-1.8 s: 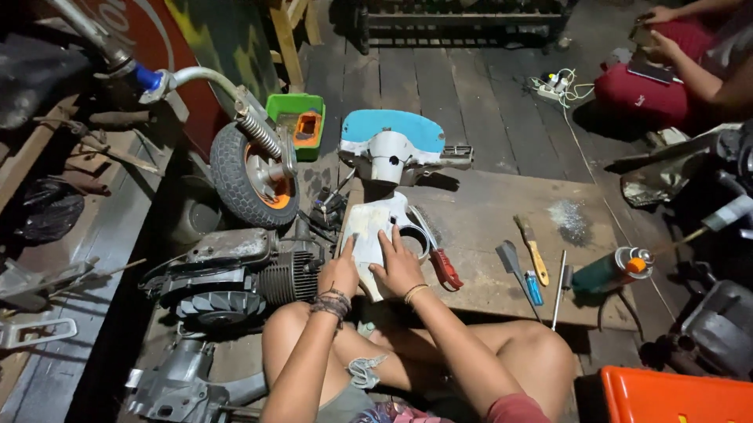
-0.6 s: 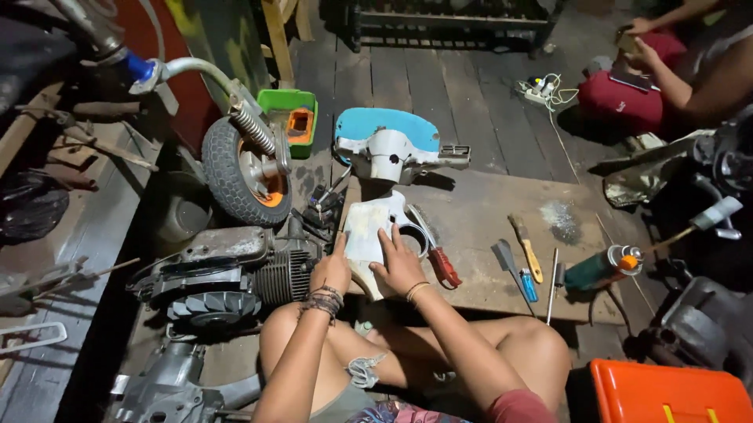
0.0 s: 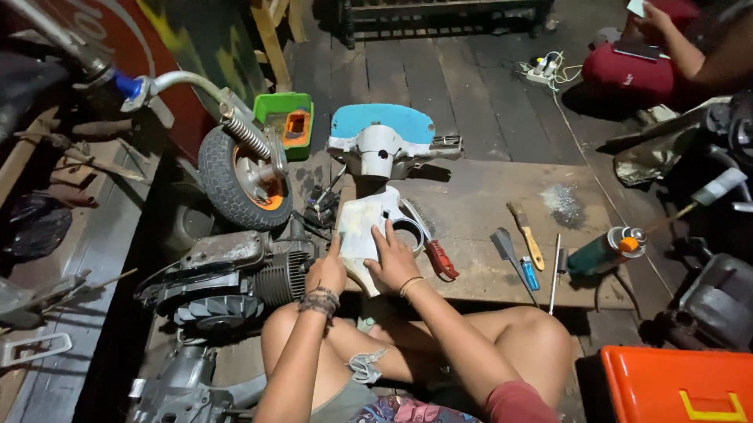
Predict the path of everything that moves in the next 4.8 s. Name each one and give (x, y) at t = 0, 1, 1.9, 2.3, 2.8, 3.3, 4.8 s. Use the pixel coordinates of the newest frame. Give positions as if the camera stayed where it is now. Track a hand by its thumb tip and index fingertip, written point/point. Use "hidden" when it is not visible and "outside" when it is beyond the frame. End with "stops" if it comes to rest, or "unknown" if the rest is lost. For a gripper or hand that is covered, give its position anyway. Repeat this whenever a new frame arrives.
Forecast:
dark gray sandpaper piece: (504, 242) (504, 242) (504, 242) (504, 242) (504, 242) (504, 242) (494, 223)
small worn sandpaper scrap: (339, 237) (338, 244) (340, 270) (337, 249) hidden hidden (357, 228)
flat gray metal file: (515, 268) (515, 268) (515, 268) (515, 268) (515, 268) (515, 268) (464, 230)
left hand: (334, 256)/(334, 237) (334, 264)/(333, 242) (333, 287)/(335, 266) (333, 268)/(334, 247) (335, 272)/(335, 246) (313, 238)/(307, 223) (364, 228)/(366, 216)
right hand: (366, 262)/(373, 227) (366, 263)/(374, 228) (366, 261)/(374, 226) (366, 263)/(373, 228) (366, 254)/(374, 221) (390, 248)/(396, 214) (472, 231)/(474, 225)

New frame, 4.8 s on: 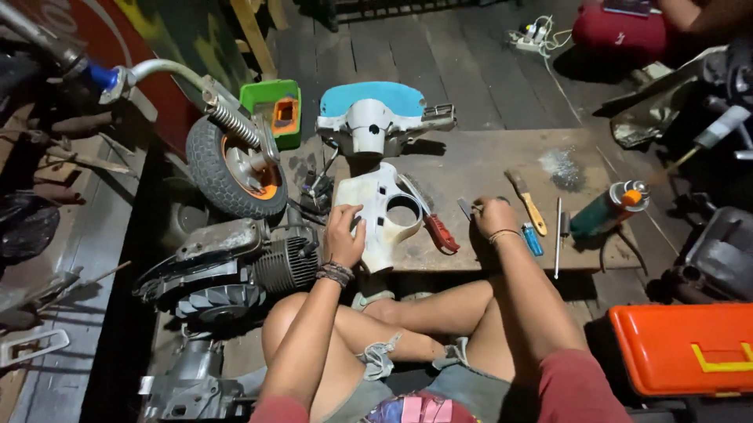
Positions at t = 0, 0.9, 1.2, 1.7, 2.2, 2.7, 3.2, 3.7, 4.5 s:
white plastic scooter handlebar cover: (376, 214) (371, 222) (371, 224) (371, 228) (367, 217) (362, 225) stops
dark gray sandpaper piece: (499, 202) (506, 201) (509, 201) (487, 194) (337, 248) (325, 234) (305, 243) (324, 244) (312, 246)
small worn sandpaper scrap: (355, 222) (337, 235) (336, 237) (332, 240) hidden hidden hidden hidden hidden
flat gray metal file: (468, 213) (468, 250) stops
left hand: (363, 221)/(364, 208) (346, 229)/(344, 219) (346, 232)/(342, 221) (343, 236)/(336, 223) (345, 240)/(346, 230) (330, 231)/(324, 222) (310, 244)/(301, 238) (329, 249)/(323, 239) (318, 247)/(310, 239)
right hand: (476, 212)/(477, 206) (512, 207)/(523, 202) (507, 210)/(524, 198) (485, 205)/(511, 189) (354, 262)/(353, 241) (376, 240)/(377, 219) (375, 251)/(373, 221) stops

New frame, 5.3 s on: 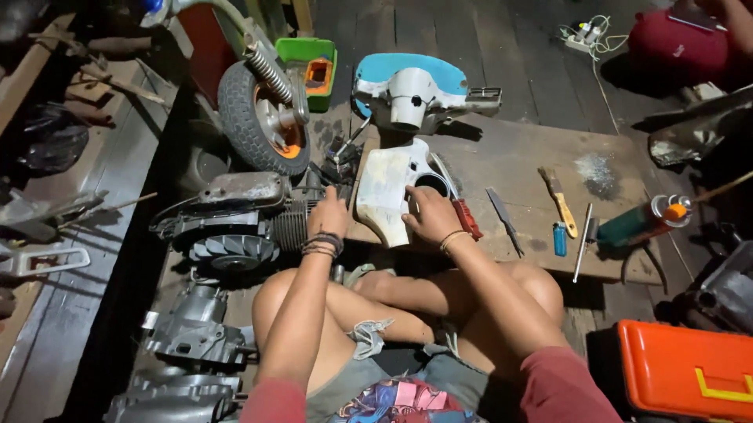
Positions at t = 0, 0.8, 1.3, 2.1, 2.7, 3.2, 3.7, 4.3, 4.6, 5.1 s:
dark gray sandpaper piece: (341, 192) (372, 200) (357, 191) (384, 204) (366, 191) (370, 194) (373, 197) (336, 190) (380, 204) (369, 196)
left hand: (340, 199)/(332, 196) (366, 208)/(363, 204) (354, 199)/(348, 197) (377, 209)/(373, 209) (361, 199)/(357, 197) (365, 202)/(361, 201) (370, 204)/(364, 200) (334, 196)/(328, 195) (374, 209)/(367, 207) (366, 205)/(360, 204)

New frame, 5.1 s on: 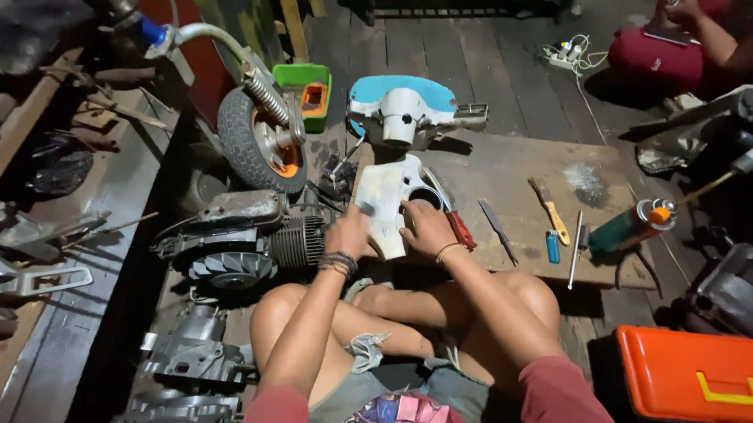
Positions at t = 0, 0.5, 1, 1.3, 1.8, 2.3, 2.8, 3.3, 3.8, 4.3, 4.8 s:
dark gray sandpaper piece: (366, 209) (354, 202) (342, 204) (358, 208) (347, 205) (359, 213) (373, 219) (353, 205) (344, 205) (370, 218) (362, 203)
left hand: (363, 217)/(357, 217) (351, 209)/(348, 210) (341, 212)/(334, 210) (353, 219)/(349, 217) (345, 212)/(338, 210) (359, 219)/(351, 217) (369, 224)/(361, 222) (352, 213)/(344, 208) (346, 213)/(338, 212) (367, 225)/(359, 221) (359, 209)/(352, 202)

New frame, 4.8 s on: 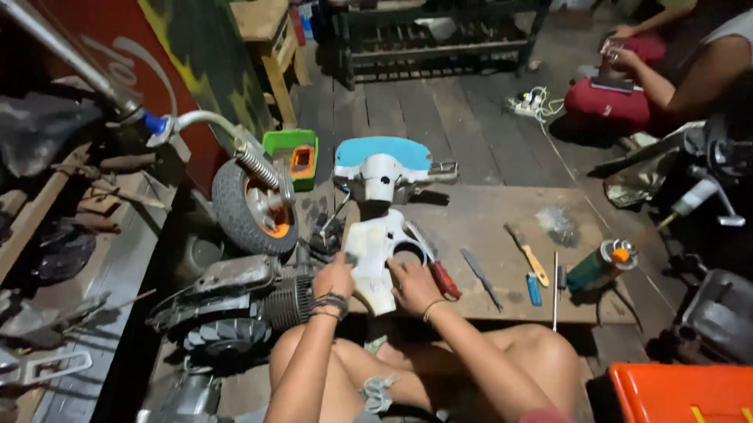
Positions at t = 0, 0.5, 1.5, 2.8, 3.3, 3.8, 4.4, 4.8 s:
dark gray sandpaper piece: (351, 258) (333, 259) (348, 268) (340, 257) (351, 264) (371, 274) (333, 262) (329, 261)
left hand: (348, 265)/(341, 257) (334, 264)/(329, 268) (346, 273)/(338, 271) (340, 263)/(329, 258) (350, 269)/(338, 263) (370, 281)/(361, 274) (332, 267)/(323, 265) (329, 266)/(319, 264)

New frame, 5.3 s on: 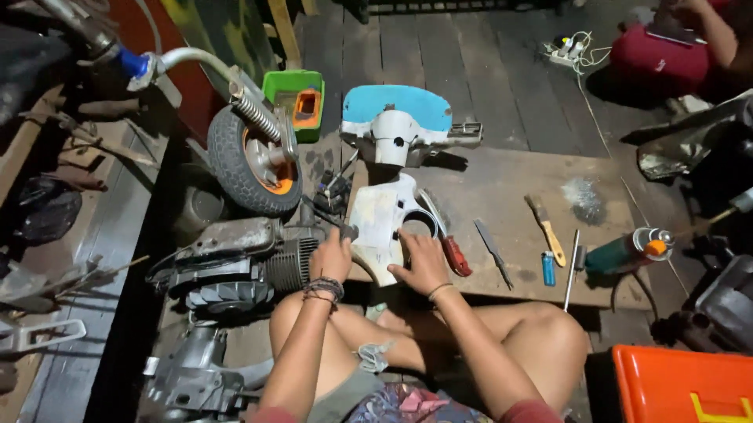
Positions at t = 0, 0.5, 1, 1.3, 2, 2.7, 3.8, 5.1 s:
dark gray sandpaper piece: (348, 233) (348, 233) (365, 244) (354, 231) (342, 226) (338, 233) (358, 238) (335, 228)
left hand: (346, 240)/(337, 232) (347, 241)/(339, 235) (364, 251)/(355, 243) (355, 238)/(342, 230) (337, 234)/(330, 229) (337, 239)/(329, 235) (358, 244)/(349, 240) (336, 236)/(327, 233)

